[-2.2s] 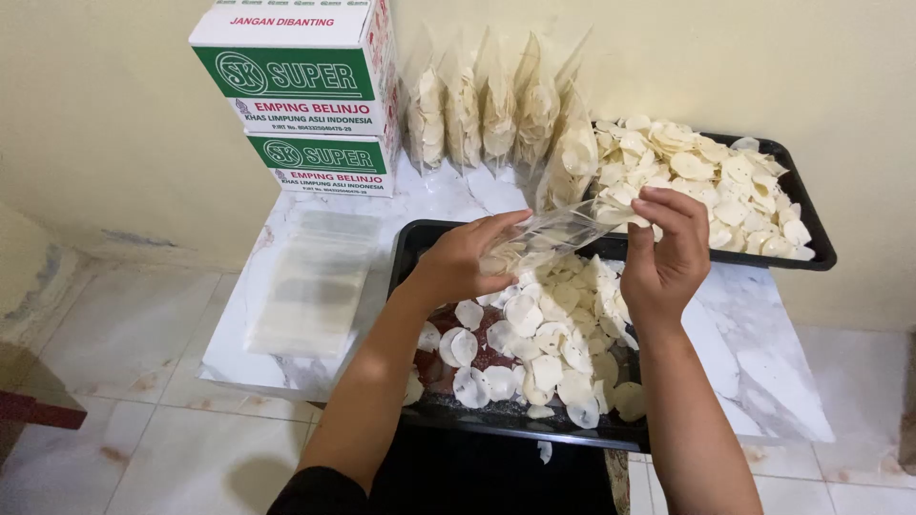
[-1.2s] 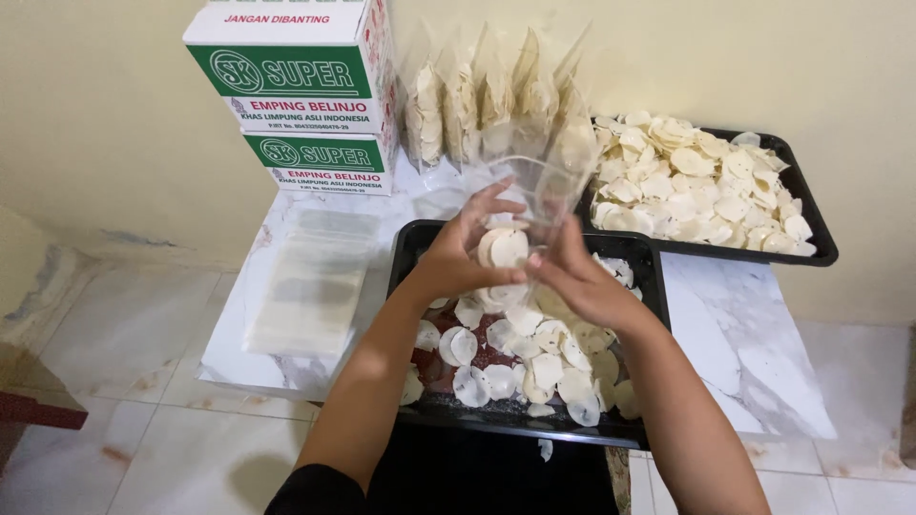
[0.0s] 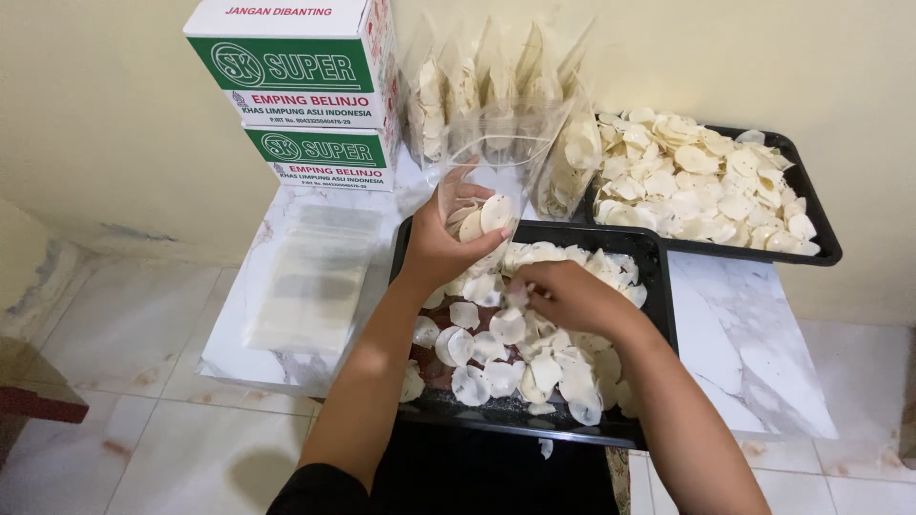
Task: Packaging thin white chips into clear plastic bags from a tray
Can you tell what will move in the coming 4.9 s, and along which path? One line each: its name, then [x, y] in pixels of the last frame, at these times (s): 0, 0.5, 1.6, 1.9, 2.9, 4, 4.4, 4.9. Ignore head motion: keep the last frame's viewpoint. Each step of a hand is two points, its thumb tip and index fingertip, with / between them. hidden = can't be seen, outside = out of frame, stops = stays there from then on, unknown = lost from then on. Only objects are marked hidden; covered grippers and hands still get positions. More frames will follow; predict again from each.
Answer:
clear plastic bag with chips: [490, 193] [492, 195] [511, 208] [539, 235] [546, 232] [544, 230] [530, 217] [520, 225]
small stack of white chips: [517, 298] [515, 303] [590, 233] [663, 198] [620, 202] [622, 207] [547, 229] hidden
left hand: [504, 233]/[471, 160] [507, 235]/[476, 161] [515, 253]/[501, 179] [520, 285]/[529, 200] [518, 288]/[532, 205] [516, 284]/[528, 203] [521, 276]/[522, 193] [534, 274]/[527, 179]
right hand: [536, 302]/[520, 296] [526, 300]/[523, 298] [590, 242]/[598, 223] [681, 207]/[693, 196] [652, 199]/[632, 203] [631, 201]/[633, 201] [650, 197]/[641, 155] [555, 235]/[551, 225]

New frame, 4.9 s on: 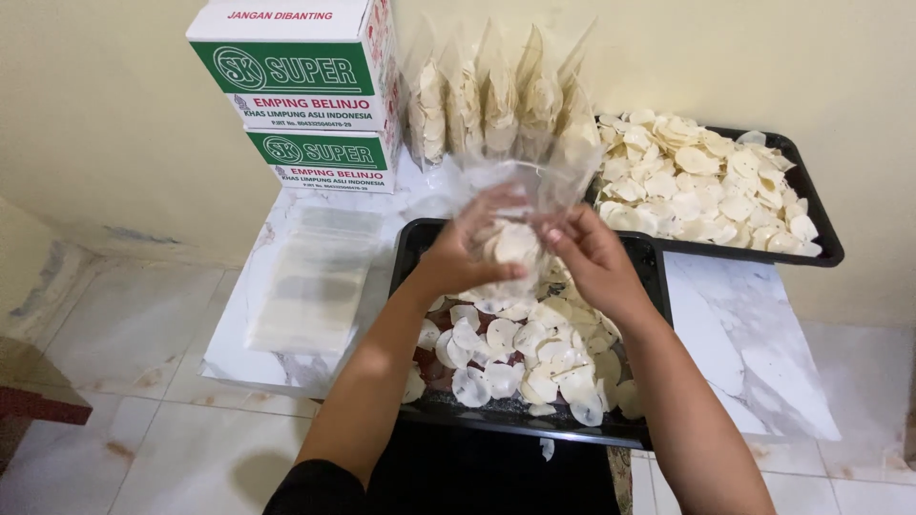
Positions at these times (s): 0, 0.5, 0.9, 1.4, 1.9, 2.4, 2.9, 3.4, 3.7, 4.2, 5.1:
clear plastic bag with chips: [520, 229] [492, 206] [493, 206] [493, 206] [492, 205] [496, 206] [494, 207] [497, 210] [508, 216] [540, 229] [538, 231]
small stack of white chips: hidden hidden hidden [522, 309] [520, 290] [497, 343] [541, 335] [541, 320] [586, 232] [618, 215] [605, 215]
left hand: [533, 278]/[526, 183] [513, 239]/[494, 201] [514, 240]/[498, 202] [517, 242]/[496, 194] [514, 241]/[497, 204] [512, 244]/[491, 184] [511, 241]/[492, 190] [516, 244]/[497, 200] [518, 258]/[503, 182] [523, 267]/[523, 197] [523, 270]/[526, 200]
right hand: [554, 240]/[550, 229] [535, 327]/[540, 306] [529, 321]/[517, 286] [528, 315]/[532, 303] [523, 295]/[518, 277] [512, 358]/[481, 327] [543, 350]/[538, 333] [552, 321]/[538, 318] [593, 240]/[606, 229] [611, 216]/[620, 197] [619, 219]/[621, 212]

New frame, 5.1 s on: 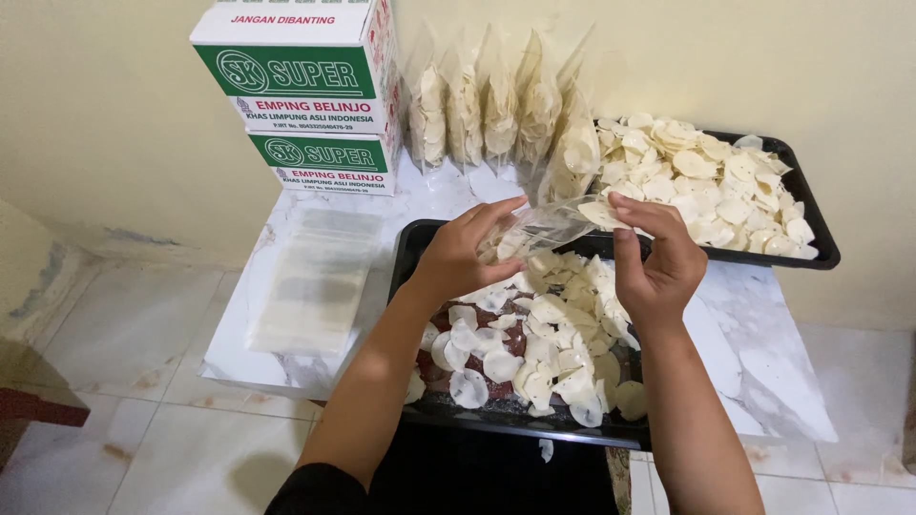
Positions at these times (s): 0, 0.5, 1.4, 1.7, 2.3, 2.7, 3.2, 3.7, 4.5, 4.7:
clear plastic bag with chips: [537, 232] [537, 231] [515, 231] [534, 217] [492, 194] [495, 193] [498, 193] [498, 196] [505, 199] [505, 200]
small stack of white chips: [603, 215] [533, 244] hidden hidden hidden hidden hidden hidden hidden hidden
small stack of white chips: hidden hidden hidden hidden hidden [515, 296] [509, 306] [521, 315] [471, 389] [483, 390]
left hand: [521, 270]/[525, 201] [521, 271]/[524, 202] [492, 240]/[514, 183] [533, 287]/[518, 187] [511, 243]/[475, 172] [513, 245]/[489, 183] [514, 247]/[491, 186] [517, 250]/[492, 187] stops
right hand: [616, 219]/[617, 212] [619, 226]/[595, 177] [541, 228]/[542, 214] [582, 211]/[584, 207] [547, 338]/[535, 300] [525, 308]/[525, 301] [518, 313]/[497, 288] [516, 319]/[510, 309] [483, 404]/[458, 374] [489, 404]/[474, 377]

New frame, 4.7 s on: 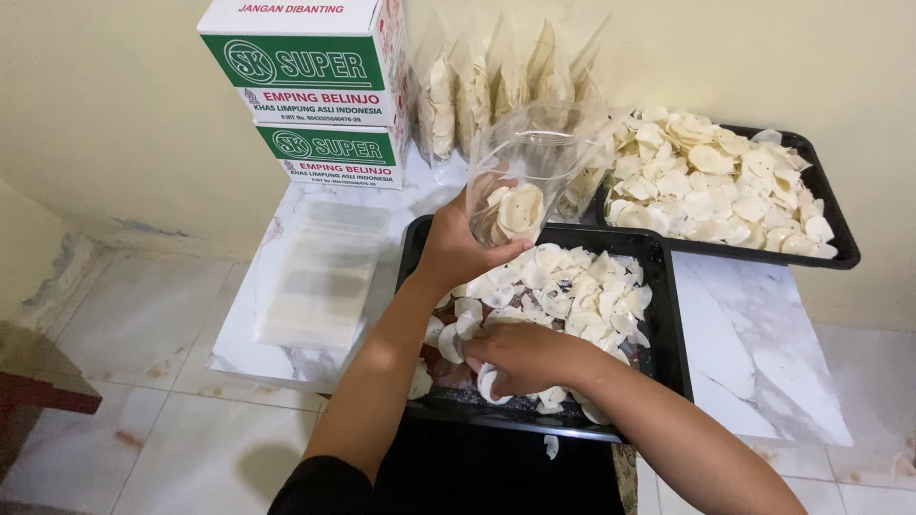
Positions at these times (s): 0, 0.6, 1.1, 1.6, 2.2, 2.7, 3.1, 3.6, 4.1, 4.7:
clear plastic bag with chips: [517, 189] [516, 185] [521, 194] [557, 232] [557, 231] [558, 231] [557, 231] [555, 223] [546, 215] [531, 219]
small stack of white chips: [491, 382] [506, 362] [546, 293] [692, 206] [637, 207] [635, 207] [630, 209] [627, 200] hidden hidden
left hand: [529, 246]/[507, 181] [527, 243]/[507, 177] [526, 250]/[504, 169] [515, 287]/[539, 205] [525, 289]/[538, 208] [524, 287]/[537, 209] [524, 287]/[535, 207] [521, 281]/[527, 202] [529, 275]/[530, 190] [504, 205]/[530, 164]
right hand: [497, 396]/[482, 368] [523, 372]/[507, 349] [550, 305]/[537, 284] [712, 205]/[734, 203] [649, 193]/[656, 199] [650, 193]/[647, 197] [707, 194]/[664, 180] [709, 206]/[653, 183] [700, 192]/[697, 163] [572, 225]/[565, 217]

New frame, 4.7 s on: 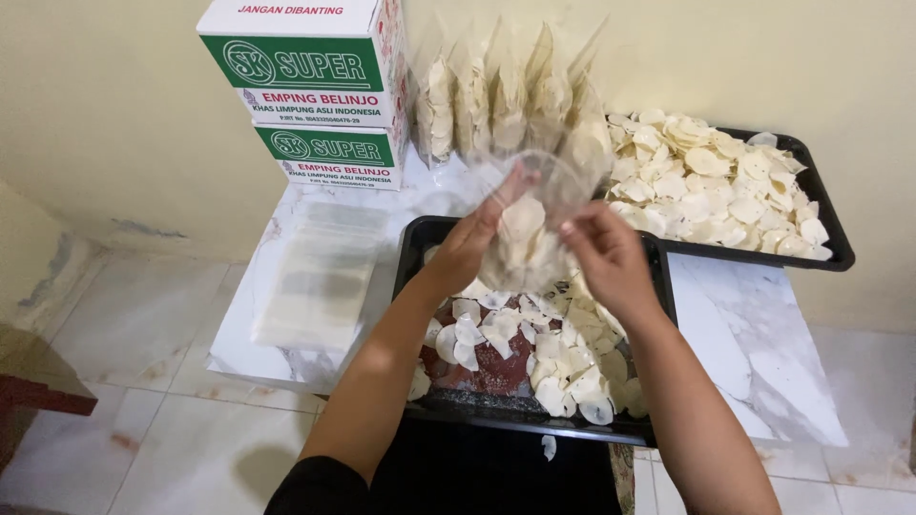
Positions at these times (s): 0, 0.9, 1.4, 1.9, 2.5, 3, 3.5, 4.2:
clear plastic bag with chips: [530, 222] [541, 214] [512, 199] [506, 189] [509, 191] stops
small stack of white chips: hidden hidden hidden hidden hidden [520, 305] [495, 333] [496, 328]
left hand: [502, 208]/[528, 167] [537, 266]/[499, 153] [528, 250]/[490, 159] [517, 242]/[475, 160] [514, 248]/[480, 167] [520, 246]/[488, 167] [520, 246]/[491, 169] [522, 248]/[494, 174]
right hand: [570, 228]/[563, 220] [595, 205]/[593, 203] [544, 262]/[547, 251] [510, 351]/[502, 322] [557, 399]/[550, 387] [522, 308]/[511, 297] [509, 339]/[490, 325] [507, 343]/[489, 320]

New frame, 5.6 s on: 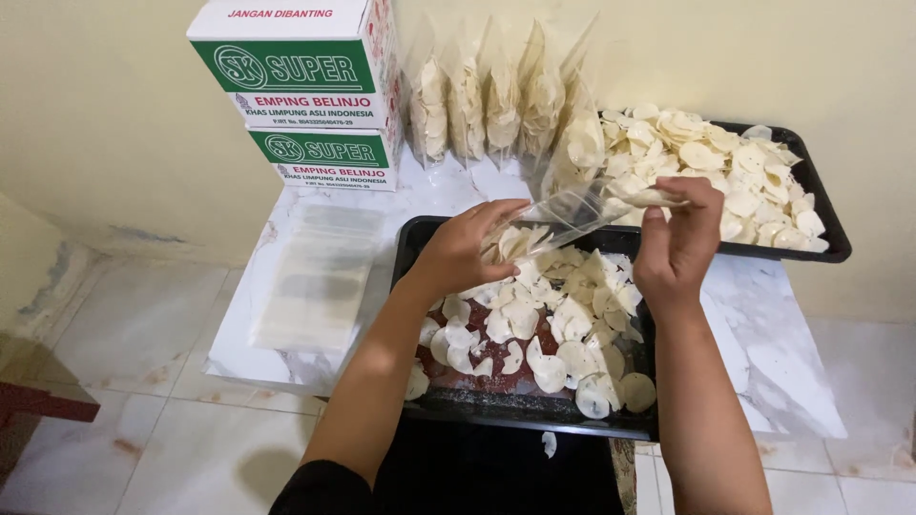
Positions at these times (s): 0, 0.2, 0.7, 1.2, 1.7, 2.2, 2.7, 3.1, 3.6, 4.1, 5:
clear plastic bag with chips: [548, 226] [545, 233] [543, 240] [541, 240] [540, 241] [541, 241] [521, 212] [507, 229] [516, 230] [491, 180] [493, 178]
small stack of white chips: [648, 196] [619, 204] [607, 213] [576, 213] [566, 218] hidden hidden hidden hidden hidden hidden
left hand: [517, 276]/[527, 204] [516, 280]/[530, 207] [512, 284]/[530, 207] [509, 285]/[530, 208] [510, 286]/[532, 208] [507, 285]/[532, 212] [535, 275]/[508, 167] [516, 256]/[515, 191] [492, 236]/[503, 160] [516, 241]/[460, 152] [518, 238]/[472, 155]
right hand: [661, 207]/[664, 183] [631, 211]/[624, 192] [615, 216]/[612, 206] [607, 219]/[588, 207] [593, 222]/[585, 213] [596, 226]/[602, 247] [565, 214]/[569, 164] [545, 231]/[532, 207] [555, 224]/[545, 224] [562, 270]/[580, 244] [455, 328]/[451, 287]

